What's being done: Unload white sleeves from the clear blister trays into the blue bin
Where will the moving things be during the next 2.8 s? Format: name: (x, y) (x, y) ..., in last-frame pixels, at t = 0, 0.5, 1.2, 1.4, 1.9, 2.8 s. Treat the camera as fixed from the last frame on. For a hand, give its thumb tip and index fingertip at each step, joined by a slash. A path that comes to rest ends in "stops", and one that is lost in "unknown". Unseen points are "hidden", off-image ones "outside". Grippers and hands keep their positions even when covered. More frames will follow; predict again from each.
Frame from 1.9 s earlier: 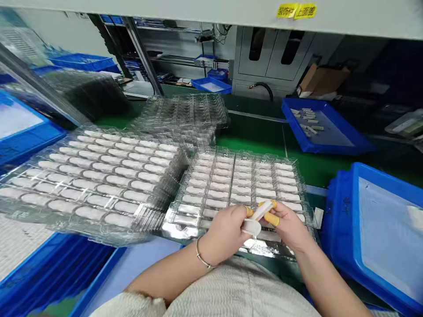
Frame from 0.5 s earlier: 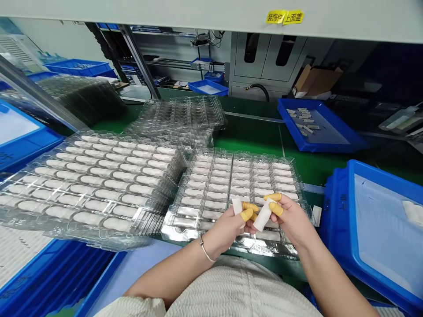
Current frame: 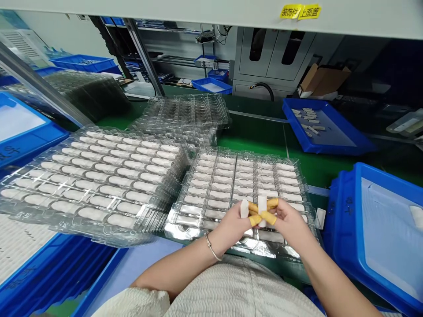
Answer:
white sleeve: (262, 210) (266, 180) hidden hidden hidden hidden
white sleeve: (245, 209) (240, 209) (258, 208) (259, 210) (265, 214) (267, 172)
left hand: (267, 220)/(259, 215) (260, 213)/(255, 209) (263, 226)/(258, 216) (260, 222)/(258, 211) (265, 217)/(263, 221) (260, 216)/(259, 212)
right hand: (261, 212)/(263, 211) (272, 183)/(273, 182) (255, 212)/(251, 200) (264, 209)/(263, 194) (270, 205)/(270, 209) (274, 176)/(273, 175)

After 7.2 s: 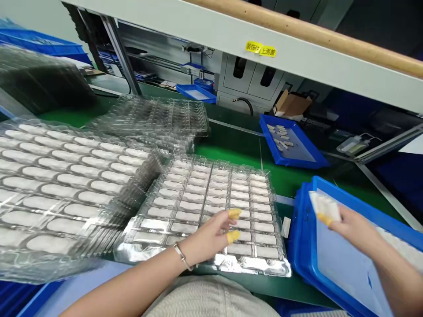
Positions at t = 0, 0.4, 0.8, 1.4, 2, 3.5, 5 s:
white sleeve: hidden (249, 235) (244, 237) (237, 244) (237, 242) (245, 234) (249, 222)
white sleeve: hidden (243, 231) (239, 234) (232, 243) (232, 241) (239, 230) (243, 220)
white sleeve: hidden (238, 227) (235, 233) (227, 244) (227, 242) (233, 227) (238, 217)
white sleeve: hidden (232, 225) (231, 231) (222, 243) (222, 243) (227, 226) (227, 213)
left hand: (238, 233)/(239, 215) (239, 241)/(238, 234) (232, 244)/(237, 236) (240, 266)/(248, 238) (241, 264)/(247, 241) (225, 222)/(234, 222) (223, 211)/(225, 214)

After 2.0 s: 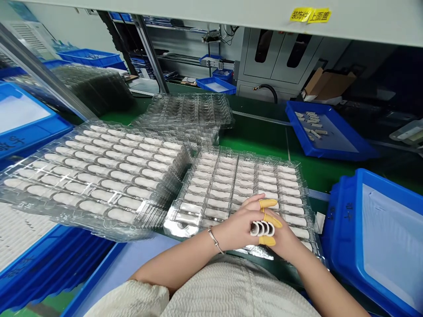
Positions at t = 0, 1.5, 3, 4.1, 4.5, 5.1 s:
white sleeve: (270, 229) (278, 222) (280, 212) (278, 235) (277, 239) (272, 221)
white sleeve: (265, 228) (272, 218) (274, 209) (271, 231) (270, 236) (266, 220)
white sleeve: (260, 228) (265, 215) (268, 206) (265, 227) (264, 231) (261, 218)
white sleeve: (254, 228) (258, 214) (258, 201) (260, 223) (260, 225) (254, 216)
left hand: (277, 249)/(282, 229) (258, 209)/(265, 210) (257, 198)/(257, 202) (263, 206)/(257, 207) (271, 234)/(278, 245) (278, 239)/(278, 233)
right hand: (254, 229)/(252, 223) (272, 210)/(269, 208) (265, 213)/(267, 213) (271, 217)/(261, 213) (272, 220)/(262, 217) (273, 195)/(264, 186)

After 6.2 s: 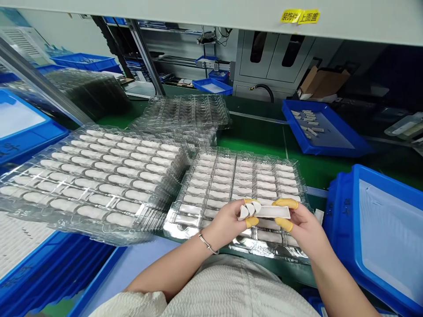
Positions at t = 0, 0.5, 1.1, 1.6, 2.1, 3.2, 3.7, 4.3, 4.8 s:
white sleeve: (272, 212) (273, 214) (272, 205) (264, 165) hidden hidden hidden hidden hidden
white sleeve: (255, 207) (261, 228) (255, 206) (244, 199) (246, 200) (262, 211) (261, 206) (256, 196) (263, 161)
white sleeve: (250, 210) (253, 232) (248, 208) (239, 202) (241, 203) (246, 225) (237, 204) (250, 220) (241, 206)
white sleeve: (243, 212) (246, 237) (242, 211) (233, 204) (236, 205) (239, 230) (229, 205) (246, 226) (236, 209)
left hand: (258, 222)/(257, 210) (253, 226)/(261, 210) (262, 222)/(259, 216) (253, 213)/(249, 205) (251, 215)/(249, 207) (248, 221)/(252, 209) (256, 216)/(254, 216) (242, 213)/(248, 206) (244, 210)/(244, 203)
right hand: (276, 219)/(275, 207) (277, 219)/(274, 207) (269, 208)/(266, 200) (271, 169)/(272, 169) (260, 178)/(258, 171) (273, 214)/(270, 206) (275, 197)/(276, 209) (257, 193)/(254, 194) (270, 164)/(269, 165)

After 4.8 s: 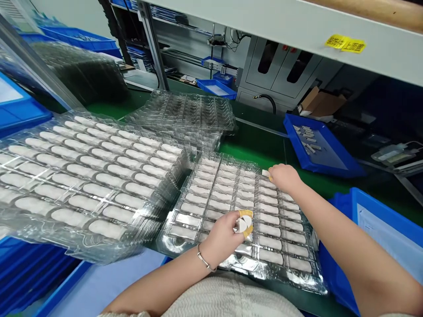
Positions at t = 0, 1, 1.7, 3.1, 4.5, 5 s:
white sleeve: (246, 222) (266, 229) (273, 230) (246, 167) hidden hidden
white sleeve: (241, 225) (249, 249) (248, 238) (243, 233) (270, 235) (269, 225)
left hand: (250, 228)/(250, 219) (253, 239)/(257, 224) (263, 247)/(260, 234) (240, 236)/(247, 225) (255, 244)/(257, 231) (265, 230)/(261, 239)
right hand: (274, 177)/(273, 178) (275, 232)/(272, 222) (281, 235)/(278, 225) (250, 173)/(252, 172) (282, 238)/(278, 225) (281, 215)/(277, 224)

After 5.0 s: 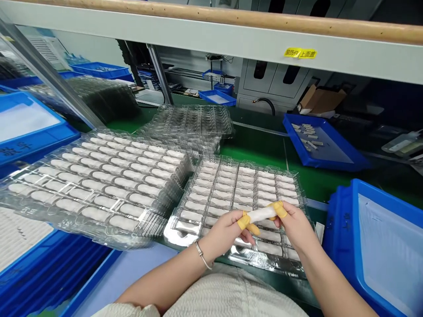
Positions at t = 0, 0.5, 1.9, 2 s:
white sleeve: (261, 214) (259, 220) (251, 184) (251, 178)
left hand: (254, 217)/(254, 227) (255, 222)/(255, 223) (240, 215)/(243, 208) (239, 214)/(243, 205)
right hand: (272, 204)/(270, 215) (261, 202)/(268, 215) (247, 191)/(251, 190) (248, 186)/(252, 185)

